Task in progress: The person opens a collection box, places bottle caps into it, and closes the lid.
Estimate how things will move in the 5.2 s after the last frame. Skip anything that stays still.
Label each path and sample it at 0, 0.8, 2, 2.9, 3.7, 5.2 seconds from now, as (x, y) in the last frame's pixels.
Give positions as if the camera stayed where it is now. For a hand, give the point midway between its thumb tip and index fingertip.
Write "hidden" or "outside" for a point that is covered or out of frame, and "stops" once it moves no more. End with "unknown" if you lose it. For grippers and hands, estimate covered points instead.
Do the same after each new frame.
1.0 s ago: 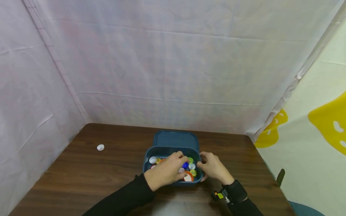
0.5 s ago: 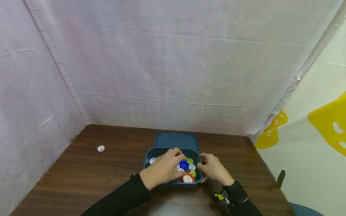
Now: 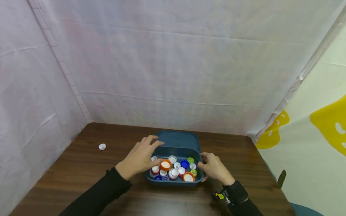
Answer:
white bottle cap: (102, 146) hidden (103, 148) (114, 146) (146, 150) (160, 158)
left hand: (163, 151) (113, 140) (106, 148) (117, 147) (150, 152) (152, 149)

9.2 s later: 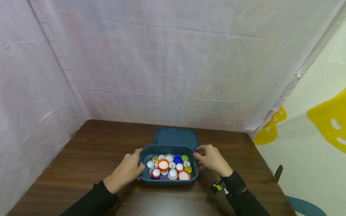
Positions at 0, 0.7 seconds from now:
right hand: (193, 153) (197, 141)

